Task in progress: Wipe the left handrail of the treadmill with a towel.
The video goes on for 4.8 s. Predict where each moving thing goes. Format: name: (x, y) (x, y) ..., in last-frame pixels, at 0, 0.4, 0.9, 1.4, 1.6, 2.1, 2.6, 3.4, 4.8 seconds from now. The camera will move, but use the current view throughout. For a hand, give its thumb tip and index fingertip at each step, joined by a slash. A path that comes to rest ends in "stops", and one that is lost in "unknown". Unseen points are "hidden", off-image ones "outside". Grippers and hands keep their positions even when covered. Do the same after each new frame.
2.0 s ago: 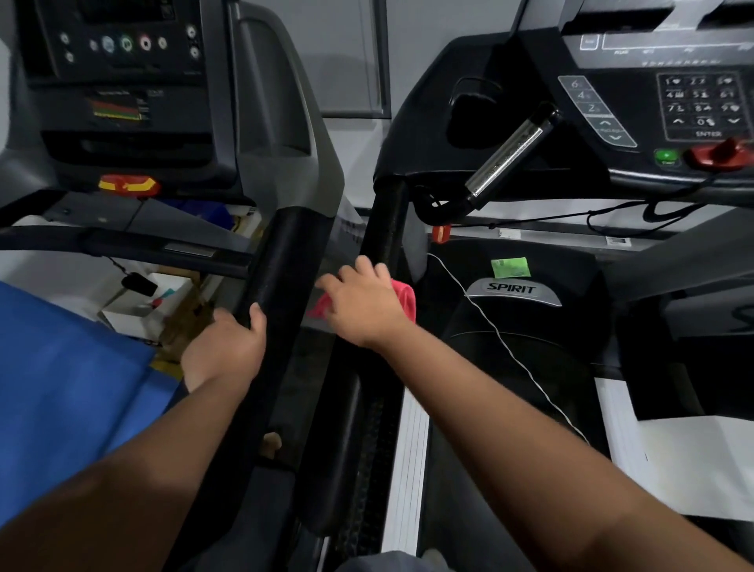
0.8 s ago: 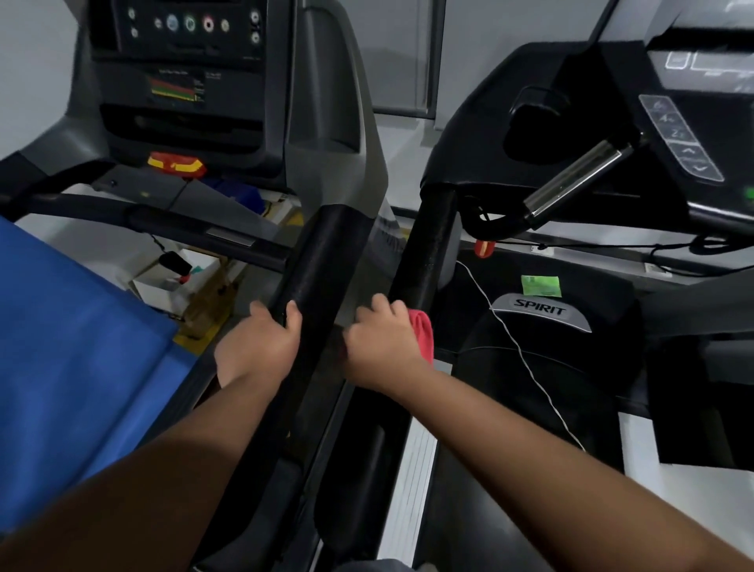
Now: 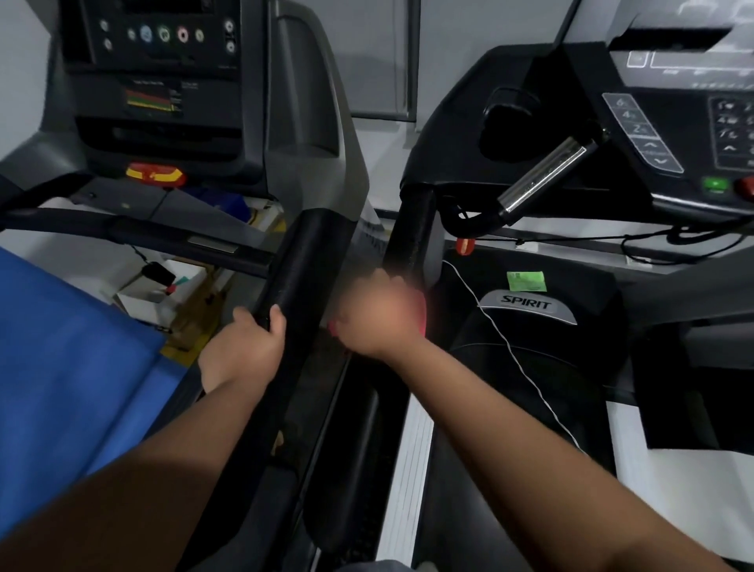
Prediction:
pink towel: (406, 311) (386, 362) (360, 321) (361, 311) (360, 332) (372, 318) (387, 310) (425, 296) (344, 352)
right hand: (335, 315)/(345, 311) (301, 385)/(314, 370) (359, 323)/(357, 306) (361, 319)/(350, 301) (377, 343)/(359, 336) (397, 339)/(379, 314) (383, 330)/(381, 309) (410, 321)/(413, 295) (345, 344)/(352, 341)

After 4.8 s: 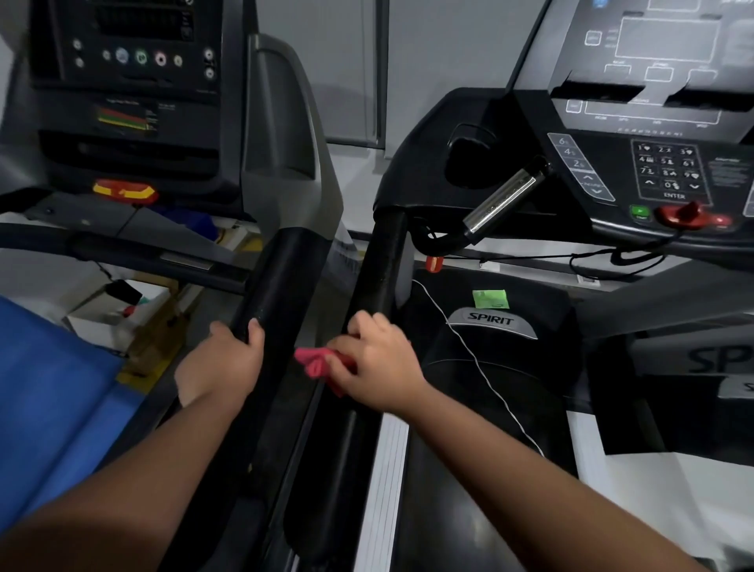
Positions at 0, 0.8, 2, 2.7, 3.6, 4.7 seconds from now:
pink towel: (323, 363) (359, 319) (316, 384) (321, 351) (333, 309) (389, 309)
left hand: (246, 318)/(218, 337) (245, 317)/(217, 335) (230, 313)/(215, 329) (249, 310)/(237, 315) (383, 373)/(383, 356) (364, 375)/(358, 355)
right hand: (324, 355)/(330, 353) (320, 312)/(329, 307) (312, 373)/(315, 377) (331, 329)/(331, 336) (331, 304)/(334, 292) (342, 306)/(341, 285)

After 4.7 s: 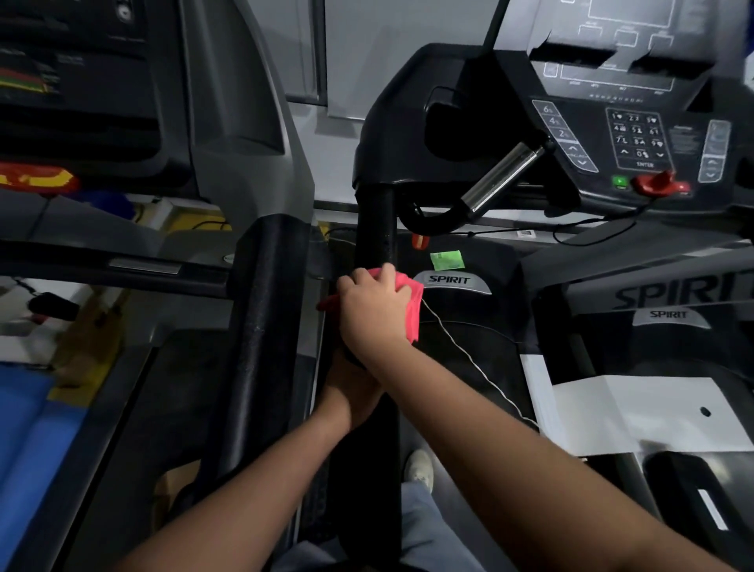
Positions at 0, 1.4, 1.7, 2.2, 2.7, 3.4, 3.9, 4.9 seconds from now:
pink towel: (401, 300) (407, 295) (391, 286) (353, 290) (338, 293) (382, 281) (381, 284) (375, 300)
left hand: (379, 368)/(364, 347) (400, 364)/(367, 344) (397, 365)/(367, 346) (411, 362)/(372, 348) (409, 363)/(379, 345) (411, 358)/(374, 342) (407, 359)/(369, 343) (398, 354)/(360, 327)
right hand: (350, 302)/(344, 278) (390, 319)/(387, 300) (402, 303)/(392, 282) (346, 287)/(346, 273) (343, 289)/(346, 275) (327, 302)/(326, 305) (329, 299)/(333, 300) (348, 308)/(346, 306)

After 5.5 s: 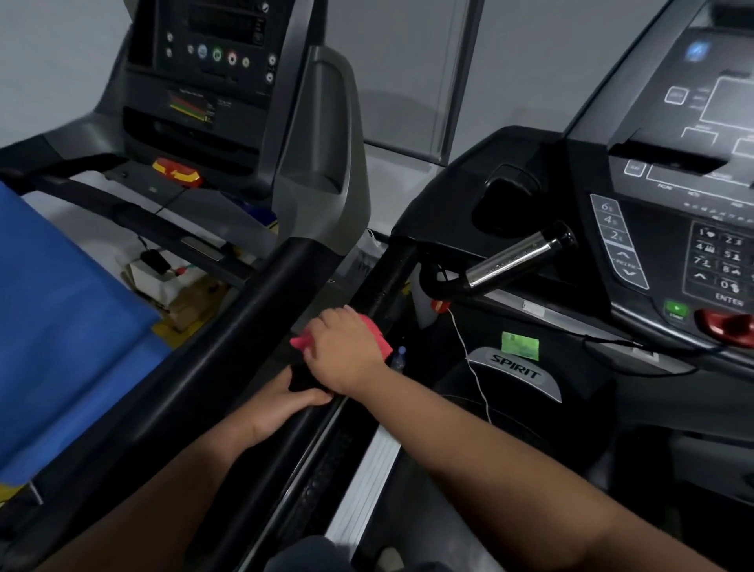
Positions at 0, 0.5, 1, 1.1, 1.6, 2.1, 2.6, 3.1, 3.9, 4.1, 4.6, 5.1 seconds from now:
pink towel: (359, 336) (312, 337) (348, 327) (315, 333) (327, 313) (348, 309) (370, 333) (363, 307) (320, 322) (372, 330) (357, 314) (356, 325)
left hand: (331, 400)/(329, 366) (348, 395)/(343, 365) (345, 387)/(345, 371) (348, 385)/(348, 368) (339, 379)/(348, 367) (350, 386)/(343, 370) (353, 382)/(337, 359) (353, 380)/(344, 358) (350, 385)/(351, 370) (348, 373)/(339, 356) (373, 313)/(355, 299) (356, 319)/(338, 316)
right hand: (305, 342)/(311, 326) (316, 334)/(323, 330) (298, 332)/(298, 321) (313, 334)/(316, 315) (324, 319)/(335, 307) (351, 321)/(356, 310) (364, 318)/(351, 318) (365, 296)/(372, 301) (320, 320)/(334, 302) (317, 307)/(339, 300) (374, 326)/(367, 311) (380, 321)/(350, 327)

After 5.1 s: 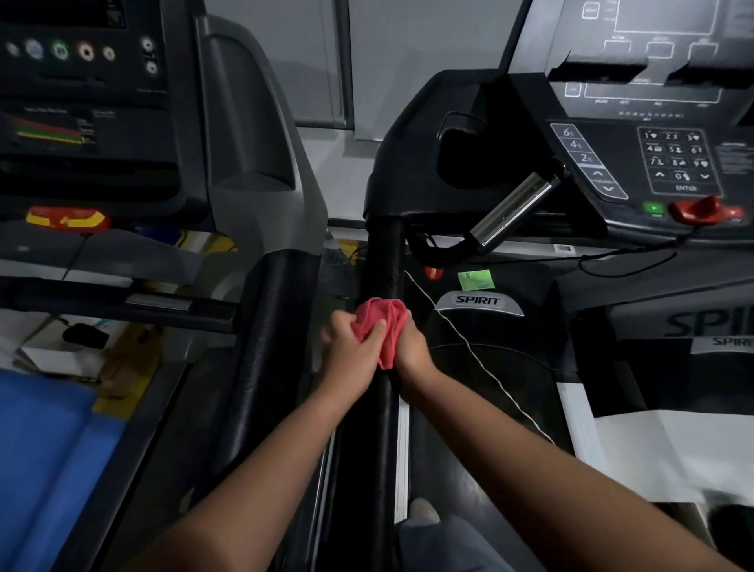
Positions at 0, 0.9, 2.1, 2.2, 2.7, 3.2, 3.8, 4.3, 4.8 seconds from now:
pink towel: (381, 323) (393, 303) (370, 315) (351, 313) (400, 328) (379, 297) (394, 312) (363, 298) (395, 316)
left hand: (380, 317)/(359, 321) (399, 298)/(367, 294) (414, 315)/(409, 285) (406, 311)/(402, 300) (411, 329)/(415, 308) (376, 320)/(389, 307) (385, 311)/(383, 293) (355, 305)/(366, 323) (395, 315)/(394, 292)
right hand: (401, 310)/(375, 327) (390, 317)/(371, 324) (389, 340)/(367, 347) (395, 343)/(368, 350) (363, 355)/(385, 347) (358, 363)/(377, 350) (342, 356)/(368, 354) (354, 363)/(380, 355) (348, 360)/(373, 351)

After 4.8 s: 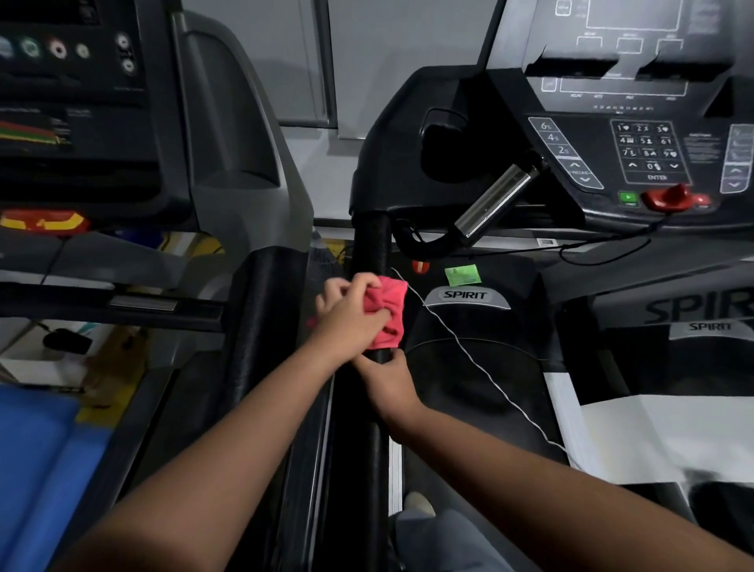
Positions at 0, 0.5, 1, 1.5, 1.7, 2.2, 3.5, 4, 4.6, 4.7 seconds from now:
pink towel: (383, 309) (372, 299) (368, 312) (361, 300) (369, 316) (356, 290) (366, 299) (368, 279) (374, 274) (379, 273)
left hand: (383, 307)/(382, 285) (392, 307)/(402, 286) (351, 314)/(355, 311) (370, 277)/(349, 278) (372, 302)/(353, 297) (362, 273)/(356, 278) (423, 288)/(405, 280) (354, 299)/(337, 293) (340, 313)/(348, 322) (341, 314)/(351, 325)
right hand: (338, 353)/(362, 344) (344, 358)/(352, 345) (343, 357)/(367, 350) (340, 356)/(364, 349) (338, 352)/(362, 348) (346, 356)/(369, 348) (418, 295)/(416, 286) (359, 265)/(392, 270) (372, 254)/(378, 277) (380, 259)/(385, 278)

